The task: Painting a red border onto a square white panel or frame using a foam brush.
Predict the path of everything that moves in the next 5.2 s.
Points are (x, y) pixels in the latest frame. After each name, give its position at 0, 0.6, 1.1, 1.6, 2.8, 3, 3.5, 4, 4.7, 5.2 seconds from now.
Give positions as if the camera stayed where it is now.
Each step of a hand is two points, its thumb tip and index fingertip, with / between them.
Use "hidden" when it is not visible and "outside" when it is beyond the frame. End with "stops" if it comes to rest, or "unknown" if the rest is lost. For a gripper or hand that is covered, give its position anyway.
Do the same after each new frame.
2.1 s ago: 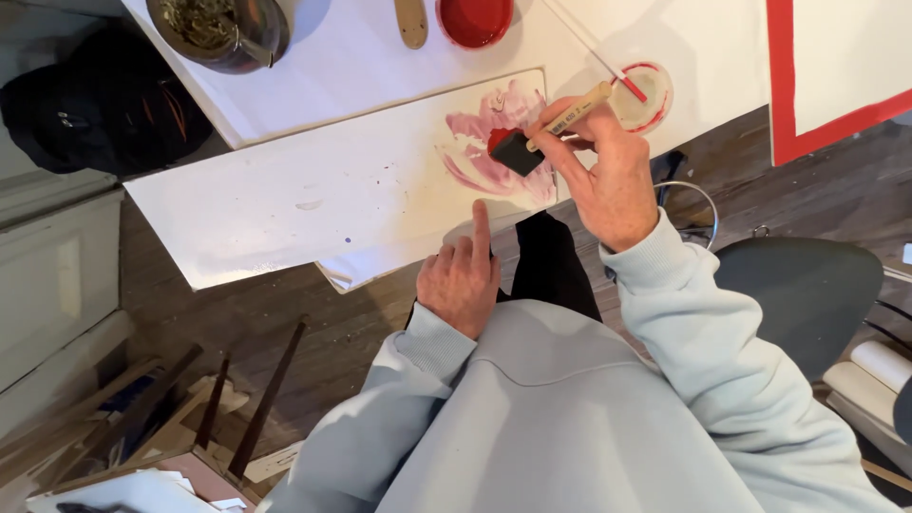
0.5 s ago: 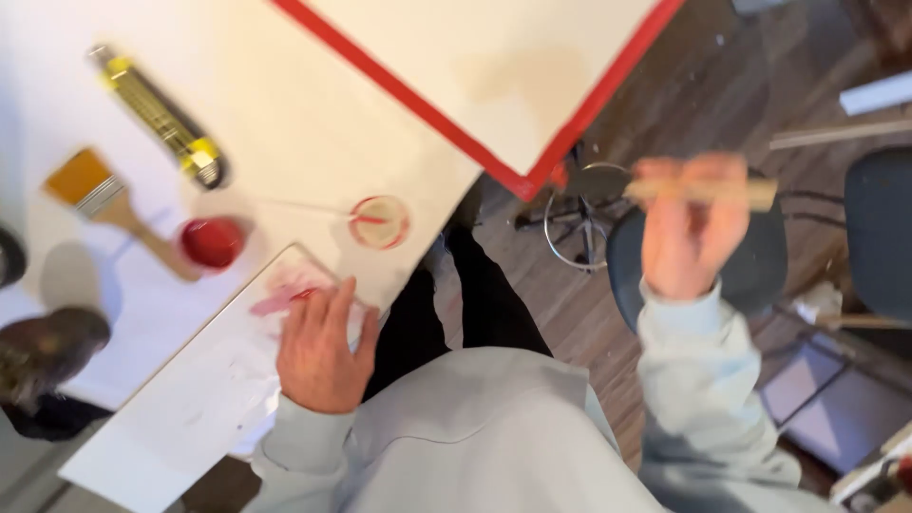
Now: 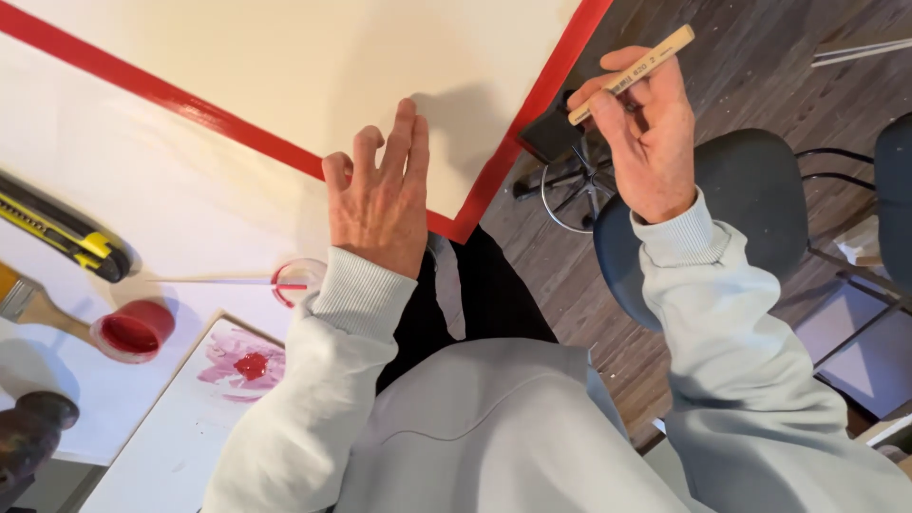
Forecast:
black foam brush with wooden handle: (607, 93) (583, 112) (580, 135) (535, 175) (518, 197) (527, 177) (568, 126) (600, 89) (596, 132) (565, 155)
left hand: (389, 177)/(410, 117) (383, 176)/(405, 117) (374, 153)/(404, 110) (378, 157)/(400, 113) stops
right hand: (596, 99)/(610, 66) (573, 116)/(588, 90) (570, 141)/(579, 123) (525, 183)/(531, 160) (506, 205)/(512, 185) (513, 185)/(519, 167) (552, 132)/(561, 114) (585, 95)/(598, 74) (577, 140)/(585, 123) (554, 158)/(561, 139)

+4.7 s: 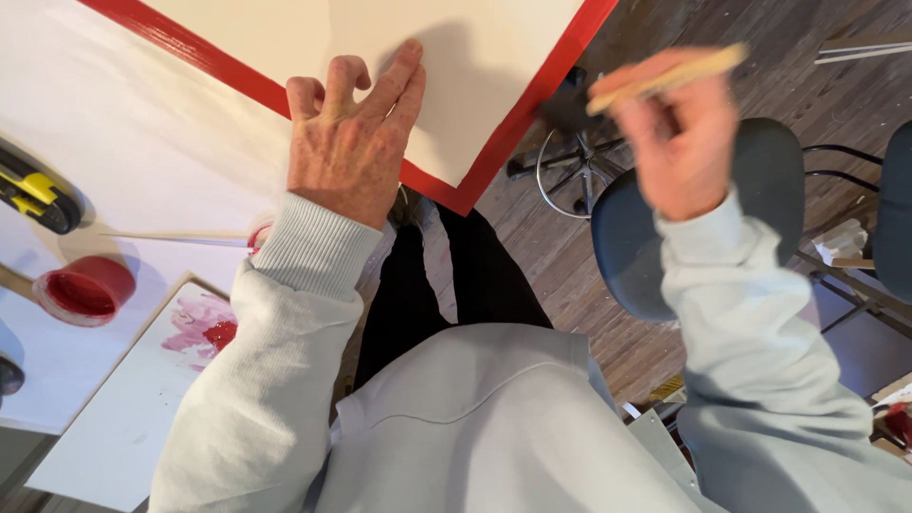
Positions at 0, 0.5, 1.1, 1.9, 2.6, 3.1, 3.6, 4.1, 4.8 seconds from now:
black foam brush with wooden handle: (641, 88) (603, 114) (594, 102) outside (610, 80) (650, 37) outside (668, 106) (628, 295)
left hand: (389, 112)/(412, 67) (385, 112)/(410, 66) (387, 110)/(407, 64) (383, 114)/(406, 68) (384, 113)/(406, 62) (381, 119)/(407, 67) (376, 119)/(403, 70) (368, 122)/(401, 70) (412, 405)/(421, 375)
right hand: (617, 98)/(630, 77) (589, 117)/(602, 95) (578, 116)/(602, 80) outside (595, 89)/(616, 61) (638, 44)/(667, 1) outside outside (605, 283)/(612, 280)

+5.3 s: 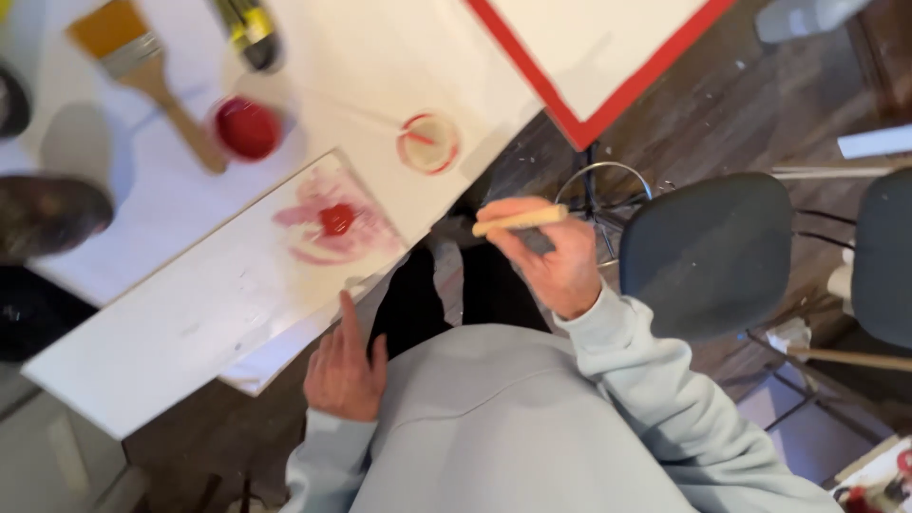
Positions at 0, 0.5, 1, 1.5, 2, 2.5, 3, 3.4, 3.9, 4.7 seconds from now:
black foam brush with wooden handle: (499, 225) (350, 197) (336, 234) (316, 235) (317, 217) (316, 218) (315, 214) (397, 232) (628, 140) outside
left hand: (382, 333)/(344, 291) (394, 317)/(343, 276) (393, 317)/(346, 274) (398, 317)/(354, 273) (397, 316)/(351, 273) (399, 318)/(348, 276) (398, 318)/(348, 278) (385, 320)/(336, 284) (374, 226)/(354, 193) (479, 12)/outside
right hand: (488, 228)/(489, 214) (343, 204)/(338, 196) (335, 235)/(321, 237) (315, 236)/(301, 237) (309, 220)/(304, 216) (310, 223)/(302, 216) (310, 223)/(305, 214) (398, 234)/(407, 218) (656, 129)/(651, 110) outside

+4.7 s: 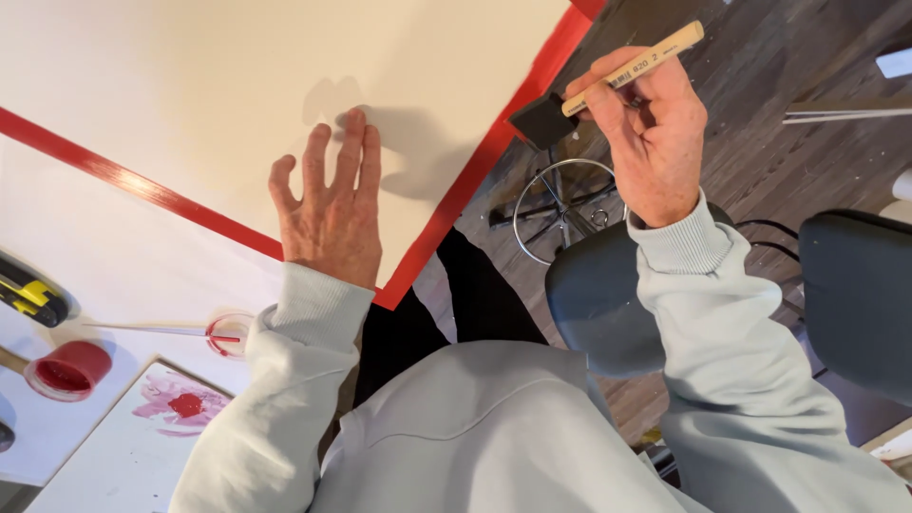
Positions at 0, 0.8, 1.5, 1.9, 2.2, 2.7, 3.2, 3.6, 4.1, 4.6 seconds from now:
black foam brush with wooden handle: (604, 88) (585, 104) (618, 79) (565, 146) (587, 141) (599, 140) (671, 57) (592, 95) (628, 50) (646, 26)
right hand: (591, 92)/(599, 71) (571, 110)/(578, 89) (596, 87)/(607, 63) (552, 146)/(556, 131) (564, 146)/(568, 127) (572, 143)/(579, 126) (640, 61)/(653, 37) (579, 103)/(586, 80) (612, 54)/(623, 34) (635, 25)/(643, 7)

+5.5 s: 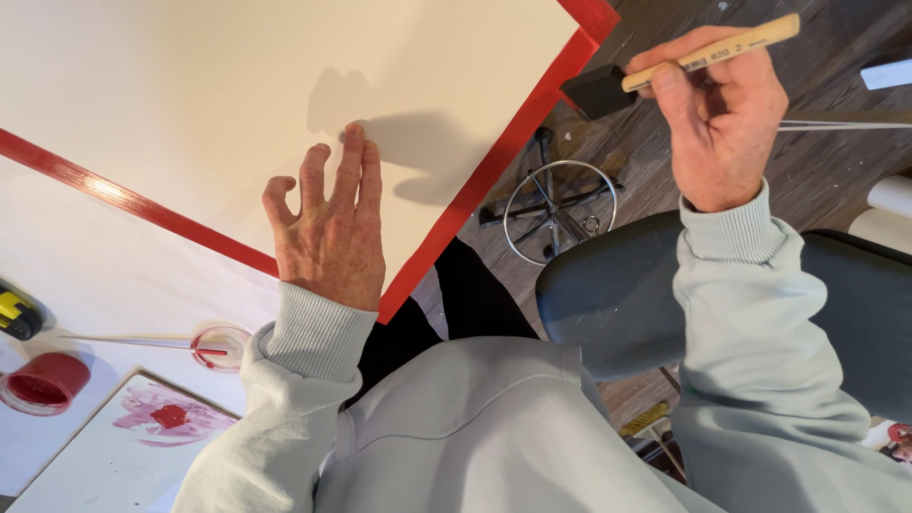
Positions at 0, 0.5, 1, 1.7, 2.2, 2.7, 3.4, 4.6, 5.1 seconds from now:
black foam brush with wooden handle: (677, 66) (678, 63) (692, 62) (632, 285) (238, 504) outside outside (736, 9) (694, 8)
left hand: (339, 202)/(362, 148) (338, 204)/(361, 150) (340, 204)/(363, 147) (365, 381)/(367, 348) (319, 489)/(259, 490) (300, 489)/(237, 485) (302, 483)/(239, 480) (381, 239)/(372, 181) (357, 242)/(365, 175)
right hand: (659, 66)/(675, 44) (664, 56)/(681, 34) (673, 69)/(692, 40) (635, 286)/(645, 262) (229, 509)/(222, 500) outside outside (704, 31)/outside (655, 35)/outside

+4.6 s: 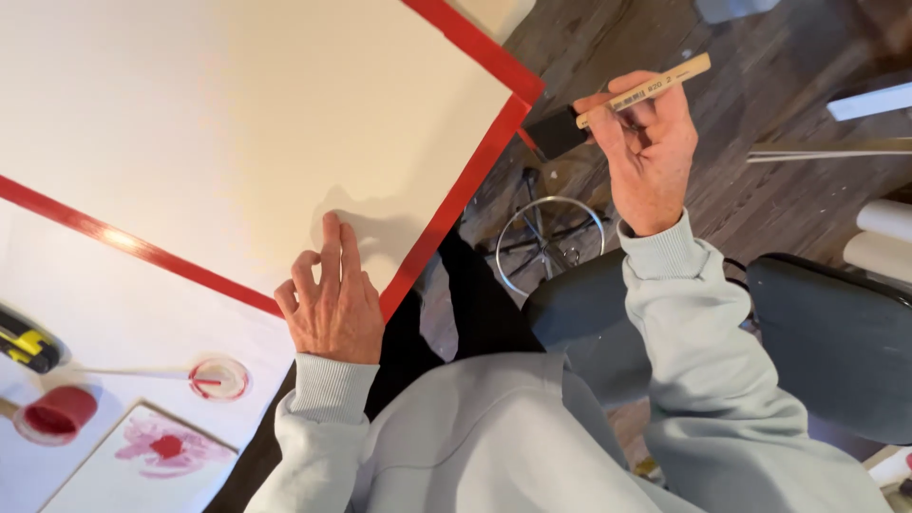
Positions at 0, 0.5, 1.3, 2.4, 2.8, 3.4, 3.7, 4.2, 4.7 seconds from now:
black foam brush with wooden handle: (616, 104) (584, 103) (590, 120) (609, 115) (570, 116) (594, 82) (609, 71) (592, 88) (634, 44)
left hand: (351, 277)/(343, 228) (330, 280)/(337, 224) (332, 286)/(337, 222) stops
right hand: (596, 118)/(619, 90) (560, 121)/(583, 91) (557, 135)/(577, 105) (579, 130)/(604, 100) (545, 130)/(560, 104) (568, 97)/(592, 69) (581, 83)/(606, 55) (566, 101)/(582, 74) (603, 54)/(631, 28)

